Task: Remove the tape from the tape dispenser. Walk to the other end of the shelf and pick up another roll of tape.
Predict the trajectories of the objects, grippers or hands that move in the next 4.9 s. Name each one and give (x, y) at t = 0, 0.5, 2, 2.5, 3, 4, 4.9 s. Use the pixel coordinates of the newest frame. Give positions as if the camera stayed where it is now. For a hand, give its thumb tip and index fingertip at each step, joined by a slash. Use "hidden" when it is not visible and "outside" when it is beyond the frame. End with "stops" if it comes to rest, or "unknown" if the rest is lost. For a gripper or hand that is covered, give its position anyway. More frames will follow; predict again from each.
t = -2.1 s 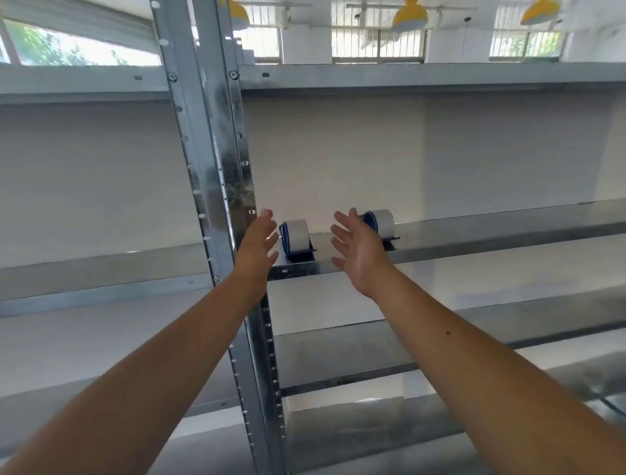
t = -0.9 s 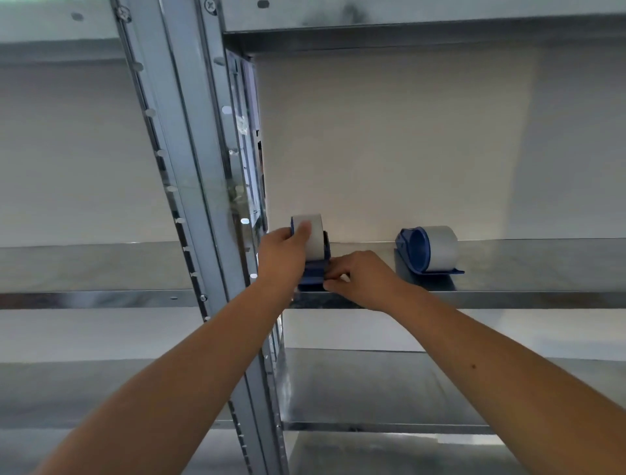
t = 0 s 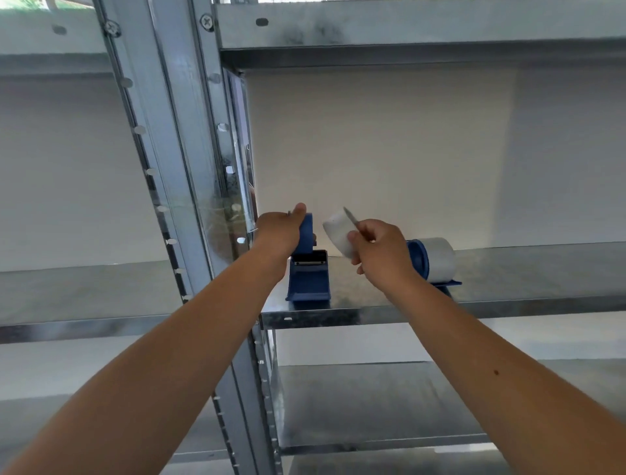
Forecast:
blue tape dispenser: (308, 266) (308, 266) (329, 264) stops
white tape roll: (341, 231) (354, 269) (361, 270) stops
left hand: (298, 202)/(298, 228) (301, 204)/(295, 228) outside unknown
right hand: (354, 230)/(349, 238) (356, 268)/(356, 256) outside unknown

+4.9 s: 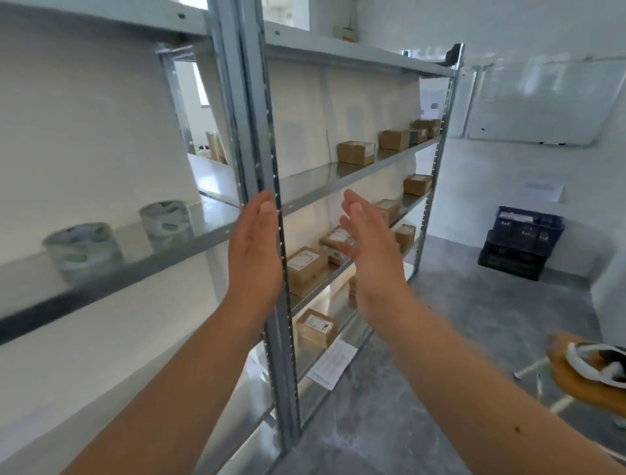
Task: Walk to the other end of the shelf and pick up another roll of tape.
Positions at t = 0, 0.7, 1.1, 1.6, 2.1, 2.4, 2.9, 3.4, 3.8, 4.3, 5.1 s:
clear tape roll with printed core: (83, 251) (83, 251) (83, 251) (106, 247) (100, 223) (75, 244) outside hidden hidden hidden hidden
left hand: (268, 199)/(270, 187) (53, 201)/(56, 199) (97, 193)/(95, 205) (113, 231)/(102, 241) (76, 176)/(96, 205) (15, 198)/(61, 223) outside unknown
right hand: (353, 203)/(345, 189) (140, 193)/(129, 186) (138, 177)/(125, 168) (140, 184)/(128, 183) (119, 166)/(91, 202) (100, 183)/(60, 225) outside unknown

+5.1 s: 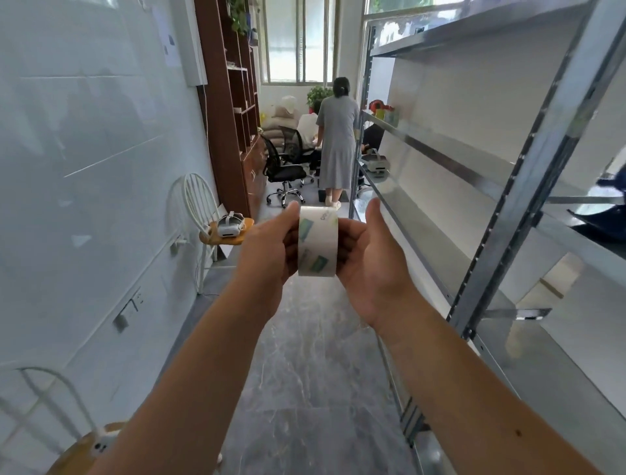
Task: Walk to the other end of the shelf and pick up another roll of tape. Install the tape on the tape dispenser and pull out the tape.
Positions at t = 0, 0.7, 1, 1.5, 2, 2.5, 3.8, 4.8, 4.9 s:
blue tape dispenser: (611, 186) (611, 186) (611, 186) (611, 186) outside outside (616, 185) outside outside
clear tape roll with printed core: (318, 241) (385, 172) (453, 166) (565, 172) outside outside outside (616, 137) (613, 136)
left hand: (289, 206)/(312, 222) (377, 137)/(391, 160) (450, 138)/(461, 153) (566, 148)/(570, 167) (625, 158)/outside outside outside (625, 118)/outside outside
right hand: (375, 202)/(318, 222) (428, 152)/(391, 161) (485, 149)/(466, 156) (598, 168)/(593, 169) outside outside (617, 158)/outside outside outside

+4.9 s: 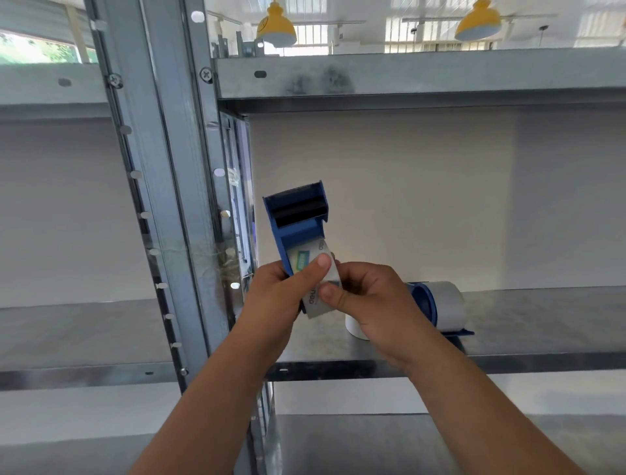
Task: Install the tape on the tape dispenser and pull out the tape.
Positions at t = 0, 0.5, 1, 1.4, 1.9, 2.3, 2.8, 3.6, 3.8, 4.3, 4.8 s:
blue tape dispenser: (297, 223) (306, 227) (314, 241) (322, 254) (327, 274) (324, 280) (332, 286) (324, 236) (308, 244) (306, 299) (309, 313)
clear tape roll with printed core: (315, 278) (317, 283) (326, 294) (333, 303) (336, 326) (335, 331) (342, 338) (312, 271) (320, 271) (313, 292) (314, 303)
left hand: (328, 264)/(337, 265) (330, 261)/(329, 278) (343, 287)/(333, 291) (350, 297)/(330, 299) (355, 325)/(332, 304) (348, 340)/(340, 316) (342, 336)/(353, 319) (296, 237)/(321, 241) (305, 239)/(324, 256) (303, 261)/(312, 280) (311, 283)/(318, 307)
right hand: (322, 285)/(313, 275) (326, 246)/(321, 229) (343, 223)/(334, 231) (340, 206)/(333, 217) (337, 192)/(335, 204) (335, 195)/(333, 205) (338, 205)/(331, 208) (346, 254)/(328, 260) (334, 270)/(308, 268) (312, 307)/(302, 296) (343, 318)/(341, 321)

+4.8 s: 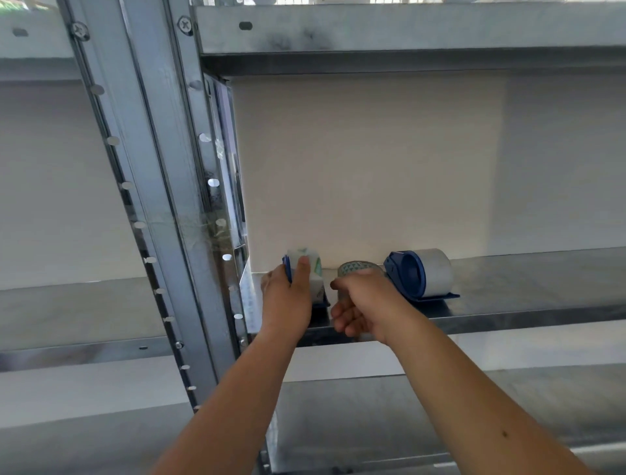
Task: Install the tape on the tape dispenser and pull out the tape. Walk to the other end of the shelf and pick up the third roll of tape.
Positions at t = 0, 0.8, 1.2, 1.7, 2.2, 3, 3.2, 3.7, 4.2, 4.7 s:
blue tape dispenser: (407, 275) (407, 275) (466, 270) (488, 268) (461, 262) (431, 265) (430, 264) (449, 256) hidden hidden
white tape roll: (433, 271) (433, 271) (459, 269) (472, 226) (457, 229) (468, 269) (467, 267) (492, 274) (492, 274) hidden
left hand: (304, 253)/(311, 277) (386, 279)/(390, 269) (438, 265)/(431, 277) (441, 202)/(418, 219) (426, 197)/(416, 229) (417, 219)/(416, 231) (416, 212)/(409, 233) (519, 228)/(524, 218) outside unknown
right hand: (336, 287)/(334, 291) (406, 267)/(397, 273) (449, 258)/(450, 248) (436, 294)/(434, 277) (440, 230)/(434, 233) (455, 277)/(451, 260) (453, 274)/(454, 260) (538, 248)/(531, 235) outside unknown

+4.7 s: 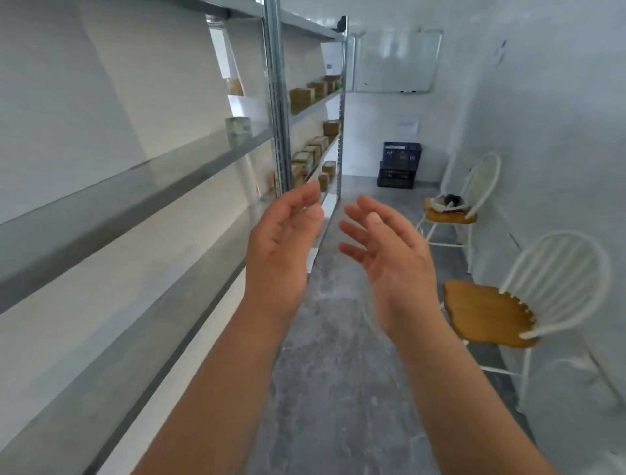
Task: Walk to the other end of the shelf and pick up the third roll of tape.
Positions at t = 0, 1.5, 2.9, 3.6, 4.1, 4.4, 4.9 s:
clear tape roll with printed core: (239, 129) (239, 129) (239, 129) (239, 120) (243, 115) (265, 106) (273, 116)
left hand: (313, 208)/(316, 186) (404, 116)/(406, 113) (297, 106)/(296, 100) (253, 110)/(247, 115) (250, 105)/(258, 109) (277, 83)/(274, 96) (280, 91)/(281, 101)
right hand: (368, 220)/(359, 203) (429, 121)/(424, 119) (310, 100)/(305, 98) (288, 95)/(287, 92) (282, 101)/(281, 96) (282, 94)/(276, 94) (285, 94)/(282, 98)

